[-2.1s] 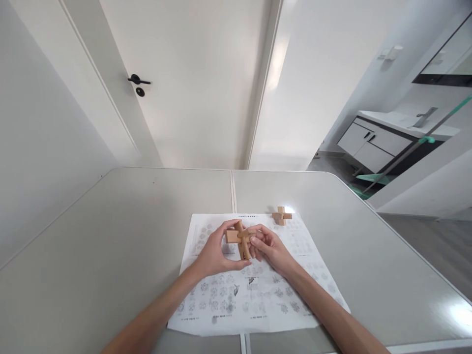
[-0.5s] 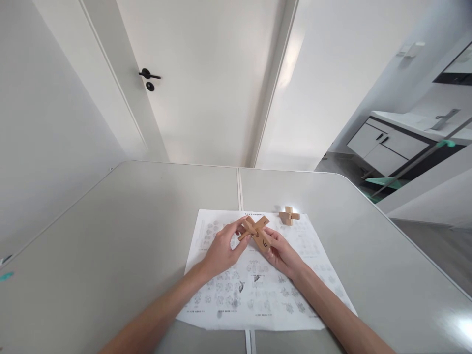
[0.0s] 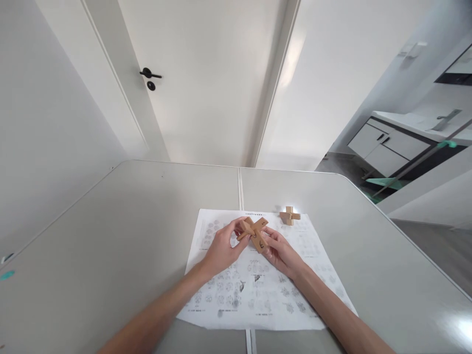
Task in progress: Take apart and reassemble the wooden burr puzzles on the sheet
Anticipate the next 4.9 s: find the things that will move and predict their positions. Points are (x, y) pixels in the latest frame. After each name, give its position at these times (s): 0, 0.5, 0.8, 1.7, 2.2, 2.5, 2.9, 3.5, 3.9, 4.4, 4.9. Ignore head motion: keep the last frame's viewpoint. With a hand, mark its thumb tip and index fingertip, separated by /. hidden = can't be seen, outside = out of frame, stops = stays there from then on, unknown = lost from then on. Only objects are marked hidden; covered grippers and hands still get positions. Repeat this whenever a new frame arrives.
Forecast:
darker brown wooden burr puzzle (flat slotted pieces): (254, 233) (255, 234) (253, 232) (252, 232) (248, 230) (253, 229) (251, 243) (247, 244) (247, 239) (248, 239) (244, 237)
left hand: (249, 236)/(249, 221) (249, 237)/(250, 221) (259, 256)/(251, 220) (258, 255)/(251, 222) (251, 247)/(244, 215) (257, 253)/(246, 212) (244, 228)/(256, 226) (244, 223)/(251, 231) (245, 230)/(249, 222) (256, 266)/(252, 220) (250, 253)/(249, 222)
right hand: (262, 234)/(259, 233) (262, 235)/(257, 232) (262, 234)/(260, 232) (256, 238)/(251, 235) (257, 235)/(252, 241) (263, 229)/(266, 244) (259, 238)/(265, 250) (256, 239)/(261, 250) (257, 235)/(259, 246) (261, 232)/(258, 235) (258, 234)/(253, 234)

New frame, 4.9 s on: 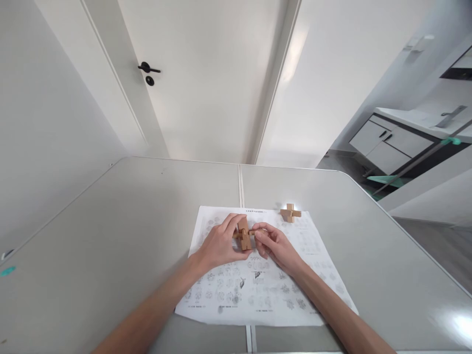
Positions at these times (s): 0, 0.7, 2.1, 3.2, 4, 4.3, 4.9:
darker brown wooden burr puzzle (flat slotted pieces): (244, 234) (246, 236) (246, 231) (236, 220) (234, 223) (235, 227) (233, 228)
left hand: (250, 250)/(249, 219) (253, 256)/(249, 217) (246, 255)/(243, 208) (236, 231)/(228, 204) (238, 233)/(232, 208) (242, 246)/(239, 211) (243, 243)/(242, 215)
right hand: (258, 231)/(253, 231) (257, 230)/(256, 230) (258, 233)/(257, 234) (264, 223)/(261, 224) (250, 239)/(246, 228) (249, 241)/(242, 230) (250, 243)/(241, 231)

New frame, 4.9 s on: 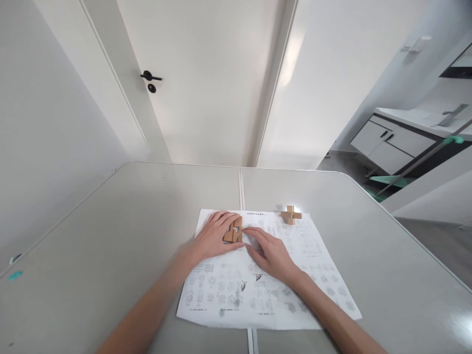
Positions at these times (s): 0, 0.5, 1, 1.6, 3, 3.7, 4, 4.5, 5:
darker brown wooden burr puzzle (flat slotted pieces): (234, 231) (223, 219) (223, 221) (216, 218) stops
pale wooden burr puzzle (notched bars): (291, 214) (291, 214) (291, 214) (271, 214) (250, 238) (249, 237) (248, 230) (254, 239) (254, 239)
left hand: (244, 246)/(243, 218) (233, 225)/(226, 206) (234, 226)/(231, 209) (236, 227)/(238, 219) (254, 261)/(256, 225) (256, 257)/(253, 225) (251, 236)/(250, 225) (254, 239)/(258, 233) (254, 238)/(261, 231)
right hand: (251, 246)/(242, 233) (252, 244)/(246, 235) (271, 223)/(284, 206) (268, 225)/(269, 225) (254, 245)/(253, 247) (255, 241)/(254, 241) (251, 247)/(258, 225) (251, 249)/(254, 227) (252, 249)/(255, 227)

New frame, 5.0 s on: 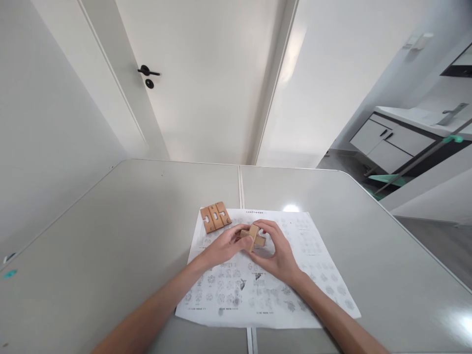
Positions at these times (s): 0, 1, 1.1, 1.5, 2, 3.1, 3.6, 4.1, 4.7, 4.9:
pale wooden burr puzzle (notched bars): (253, 238) (249, 232) (250, 232) (252, 235) (258, 227) (248, 234) (249, 234) (250, 236) (252, 238) (252, 239)
left hand: (253, 237)/(260, 230) (254, 246)/(253, 218) (248, 233)/(255, 221) (254, 239)/(257, 222) (238, 219)/(240, 210) (255, 251)/(252, 224) (255, 248)/(251, 222) (252, 249)/(249, 226) (250, 254)/(250, 230) (251, 256)/(253, 231)
right hand: (251, 248)/(254, 226) (259, 238)/(256, 230) (258, 238)/(257, 229) (250, 249)/(252, 222) (258, 237)/(266, 215) (263, 230)/(259, 228) (259, 233)/(258, 234) (280, 220)/(271, 223) (268, 224)/(265, 236) (265, 225)/(260, 234)

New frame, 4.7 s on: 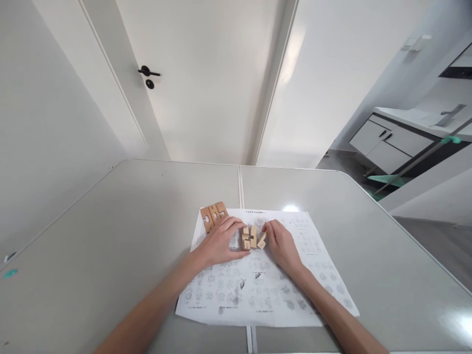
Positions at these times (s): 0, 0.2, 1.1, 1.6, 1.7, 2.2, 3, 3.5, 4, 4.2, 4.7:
pale wooden burr puzzle (notched bars): (252, 237) (252, 238) (243, 241) (239, 239) (238, 237) (223, 235) stops
left hand: (249, 254)/(250, 230) (251, 255)/(253, 231) (252, 251)/(251, 232) (248, 243)/(240, 236) (246, 238)/(237, 234) (228, 216)/(224, 209) (196, 200)/(195, 201) (198, 202)/(198, 204) (199, 203)/(199, 206) stops
right hand: (268, 223)/(265, 235) (265, 225)/(260, 233) (256, 237)/(248, 232) (257, 234)/(251, 231) (257, 234)/(252, 231) (257, 234)/(252, 232) (258, 236)/(252, 237) stops

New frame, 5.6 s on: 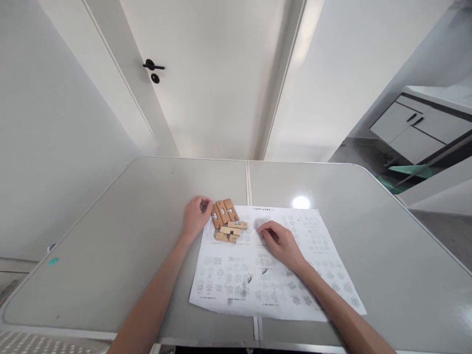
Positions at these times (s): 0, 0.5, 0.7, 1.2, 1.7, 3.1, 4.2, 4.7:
left hand: (211, 202)/(211, 205) (210, 203)/(211, 205) (210, 203)/(210, 205) (210, 204)/(211, 206) (209, 204)/(211, 206) (231, 218)/(228, 202) (229, 218)/(225, 201) (226, 218)/(223, 200)

